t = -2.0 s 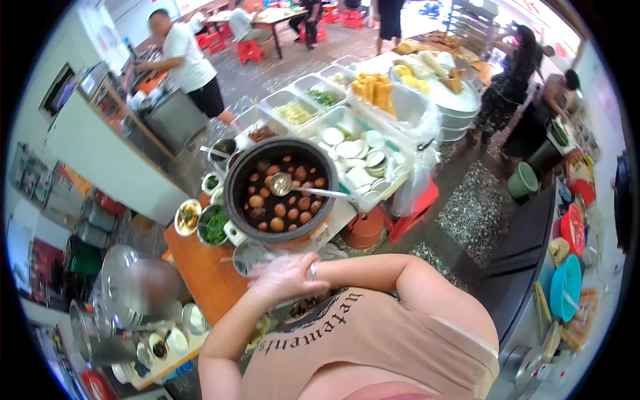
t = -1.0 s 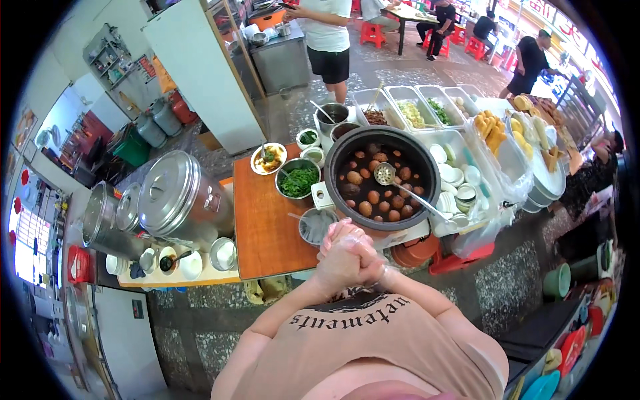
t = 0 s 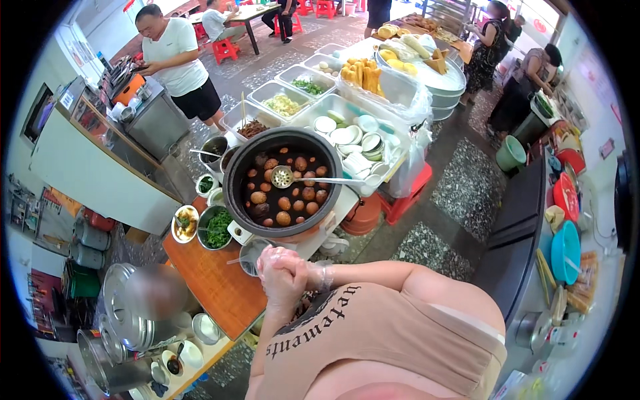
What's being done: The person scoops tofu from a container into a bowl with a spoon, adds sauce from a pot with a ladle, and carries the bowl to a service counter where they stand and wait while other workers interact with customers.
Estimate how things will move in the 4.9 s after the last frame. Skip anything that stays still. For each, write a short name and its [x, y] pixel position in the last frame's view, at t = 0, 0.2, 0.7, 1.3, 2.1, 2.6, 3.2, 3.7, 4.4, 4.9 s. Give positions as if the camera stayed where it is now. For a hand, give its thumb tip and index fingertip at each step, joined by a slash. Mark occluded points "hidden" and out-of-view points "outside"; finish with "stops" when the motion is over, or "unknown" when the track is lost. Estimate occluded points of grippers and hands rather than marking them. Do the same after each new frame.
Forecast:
left hand: [297, 260]/[296, 262] [298, 257]/[297, 260] [302, 260]/[296, 261] [312, 266]/[299, 247] [320, 277]/[288, 239] [301, 278]/[294, 254] [284, 259]/[278, 244] [285, 261]/[288, 259] [285, 263]/[293, 263] [297, 273]/[297, 272]
right hand: [274, 260]/[265, 267] [274, 259]/[264, 266] [275, 273]/[264, 269] [276, 270]/[272, 269] [276, 263]/[265, 227] [274, 284]/[256, 288] [283, 301]/[255, 271] [287, 260]/[291, 260] [283, 263]/[288, 256] [292, 269]/[294, 263]

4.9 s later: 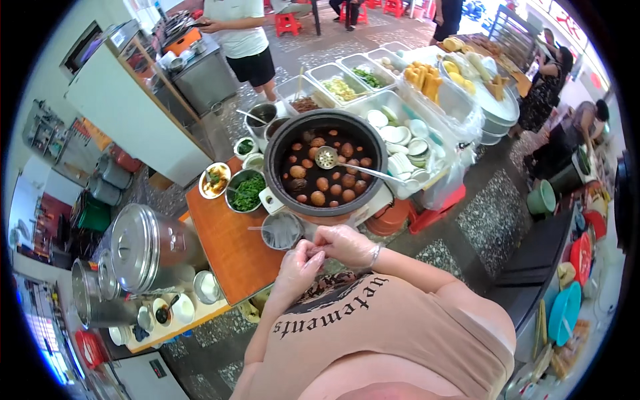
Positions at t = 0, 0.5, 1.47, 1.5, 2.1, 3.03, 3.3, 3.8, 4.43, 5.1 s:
left hand: [321, 255]/[320, 254] [318, 255]/[319, 249] [294, 241]/[302, 209] [285, 237]/[298, 206] [293, 257]/[302, 263] [251, 258]/[250, 245] [251, 250]/[245, 232] [282, 237]/[290, 227] [301, 258]/[303, 241] [278, 256]/[283, 239]
right hand: [317, 249]/[320, 245] [320, 245]/[326, 244] [330, 205]/[326, 192] [330, 204]/[326, 186] [279, 256]/[269, 257] [237, 254]/[230, 251] [251, 245]/[244, 236] [280, 234]/[273, 247] [275, 260]/[271, 266] [260, 262]/[248, 244]

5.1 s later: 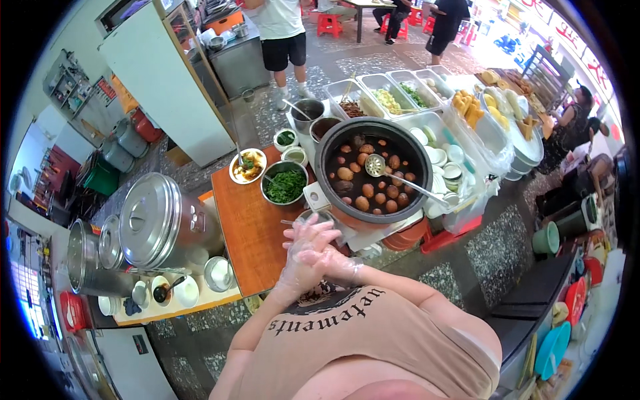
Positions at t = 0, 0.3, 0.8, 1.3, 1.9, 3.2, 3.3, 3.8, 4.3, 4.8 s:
left hand: [328, 255]/[336, 238] [325, 253]/[327, 226] [332, 256]/[325, 221] [334, 257]/[335, 241] [329, 250]/[328, 239] [323, 239]/[323, 251] [318, 236]/[325, 239] [287, 224]/[291, 210] [314, 227]/[330, 226] [333, 266]/[336, 263]
right hand: [305, 258]/[291, 237] [304, 258]/[291, 229] [303, 253]/[305, 206] [303, 257]/[297, 252] [304, 258]/[297, 255] [304, 243]/[296, 242] [302, 240]/[296, 240] [307, 233]/[300, 227] [302, 252]/[303, 259] [306, 257]/[295, 251]

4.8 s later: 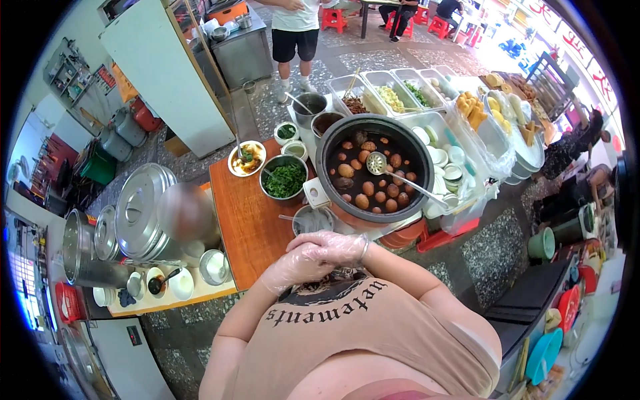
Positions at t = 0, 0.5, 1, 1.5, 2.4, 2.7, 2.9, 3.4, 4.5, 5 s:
left hand: [331, 264]/[334, 261] [331, 274]/[333, 268] [331, 274]/[334, 269] [327, 242]/[315, 208] [330, 247]/[326, 229] [324, 252]/[322, 235] [321, 254]/[319, 238] [317, 244]/[315, 232] [321, 240]/[321, 239] [320, 242]/[322, 220]
right hand: [305, 255]/[293, 249] [304, 257]/[294, 259] [308, 252]/[298, 258] [300, 261]/[292, 212] [294, 261]/[287, 238] [291, 263]/[291, 245] [294, 263]/[291, 246] [296, 264]/[287, 237] [320, 236]/[317, 233] [321, 224]/[320, 226]

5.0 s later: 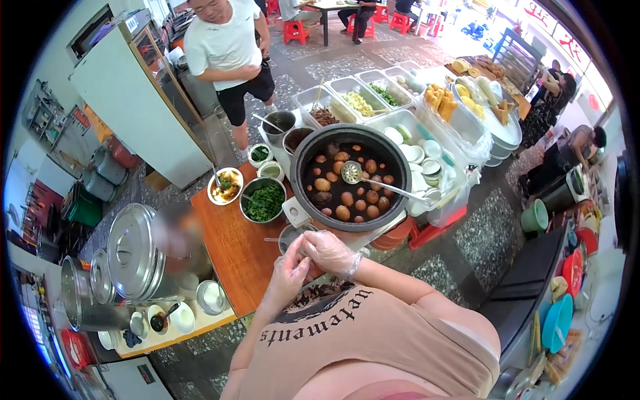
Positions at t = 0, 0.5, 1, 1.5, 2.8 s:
left hand: [306, 259]/[305, 238] [310, 258]/[312, 242] [297, 250]/[307, 265] [311, 257]/[309, 250] [203, 362]/[213, 354]
right hand: [304, 242]/[304, 244] [313, 244]/[312, 244] [301, 245]/[291, 259] [296, 247]/[290, 254] [210, 365]/[227, 368]

